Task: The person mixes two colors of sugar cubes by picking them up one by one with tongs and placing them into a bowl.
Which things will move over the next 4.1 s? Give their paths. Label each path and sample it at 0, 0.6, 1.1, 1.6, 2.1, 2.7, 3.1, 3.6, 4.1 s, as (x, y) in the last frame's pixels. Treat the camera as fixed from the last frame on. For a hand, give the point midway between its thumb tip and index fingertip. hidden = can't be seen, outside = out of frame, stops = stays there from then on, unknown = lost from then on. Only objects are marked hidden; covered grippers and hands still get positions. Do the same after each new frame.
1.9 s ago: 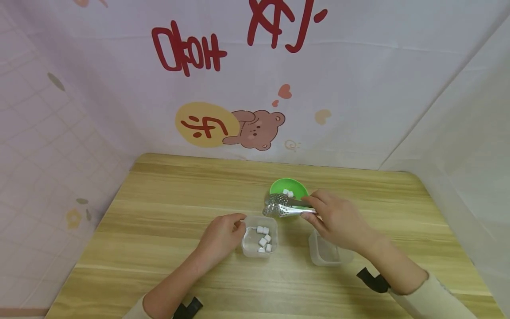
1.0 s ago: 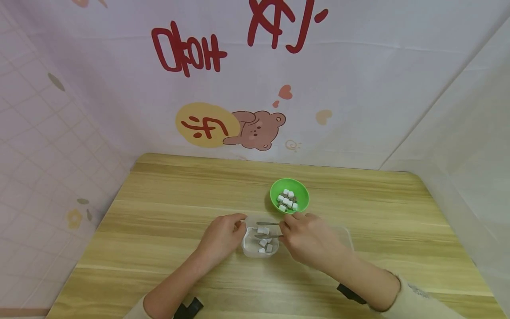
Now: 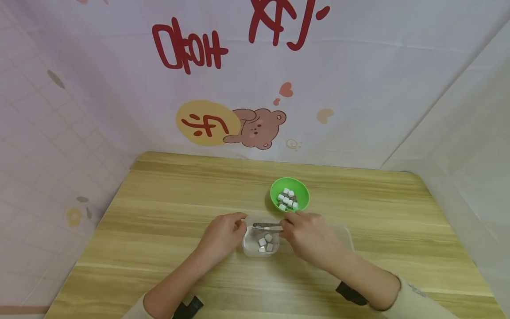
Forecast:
metal tongs: (277, 228) (292, 204) (315, 195) (313, 197) (303, 205) (287, 221) (280, 227) (274, 230) (273, 231)
right hand: (286, 233) (303, 210) (323, 201) (324, 201) (313, 210) (299, 221) (291, 226) stops

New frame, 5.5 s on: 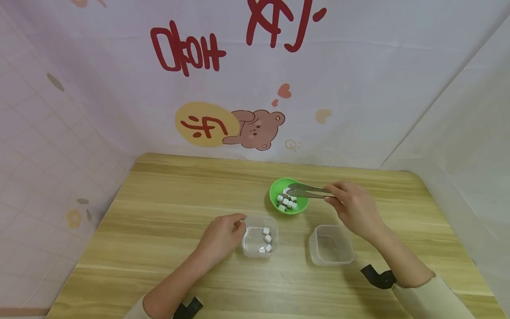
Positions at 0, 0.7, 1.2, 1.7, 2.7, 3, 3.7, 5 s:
metal tongs: (313, 191) (312, 194) (298, 202) (282, 219) (271, 235) (271, 234) (287, 217) (315, 194)
right hand: (326, 196) (323, 194) (311, 204) (294, 217) (287, 231) (285, 227) (302, 216) (330, 199)

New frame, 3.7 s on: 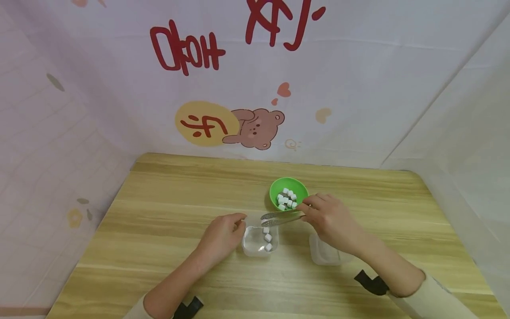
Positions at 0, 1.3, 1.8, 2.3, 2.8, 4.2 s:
metal tongs: (287, 216) (314, 193) (307, 200) (296, 214) (285, 225) (276, 229)
right hand: (302, 215) (329, 199) (320, 202) (308, 216) (297, 230) (295, 227)

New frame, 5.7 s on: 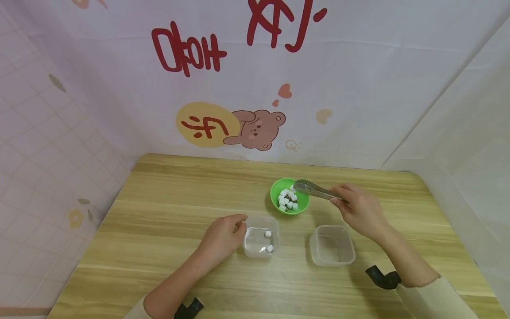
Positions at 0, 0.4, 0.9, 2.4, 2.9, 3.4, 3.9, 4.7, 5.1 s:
metal tongs: (319, 191) (318, 189) (310, 196) (277, 228) (274, 230) (280, 224) (297, 205) (320, 193) (318, 193)
right hand: (333, 198) (331, 196) (325, 202) (296, 231) (288, 231) (298, 225) (312, 208) (333, 199) (334, 199)

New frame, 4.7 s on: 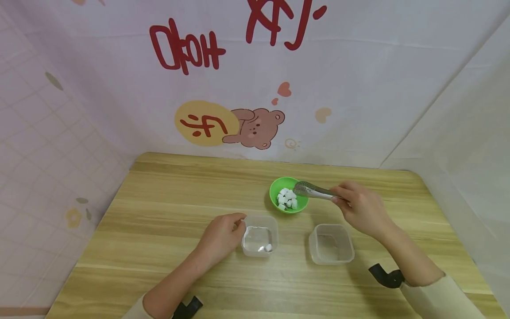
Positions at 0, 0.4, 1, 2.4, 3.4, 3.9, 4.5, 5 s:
metal tongs: (320, 192) (318, 192) (302, 203) (268, 231) (278, 222) (302, 202) (291, 212) (283, 221)
white sugar cube: (269, 247) (269, 247) (269, 247) hidden (260, 232) stops
right hand: (333, 198) (333, 197) (316, 204) (282, 234) (292, 223) (316, 208) (306, 214) (296, 221)

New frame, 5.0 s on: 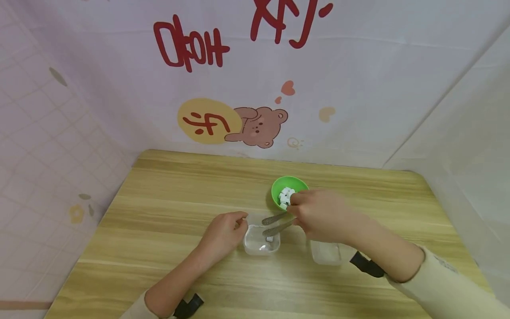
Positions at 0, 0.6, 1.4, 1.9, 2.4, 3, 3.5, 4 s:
metal tongs: (284, 221) (270, 231) (282, 225) (302, 197) (320, 188) (340, 193) (341, 205) (338, 208)
right hand: (298, 221) (288, 229) (295, 225) (318, 203) (333, 197) (351, 202) (354, 214) (350, 219)

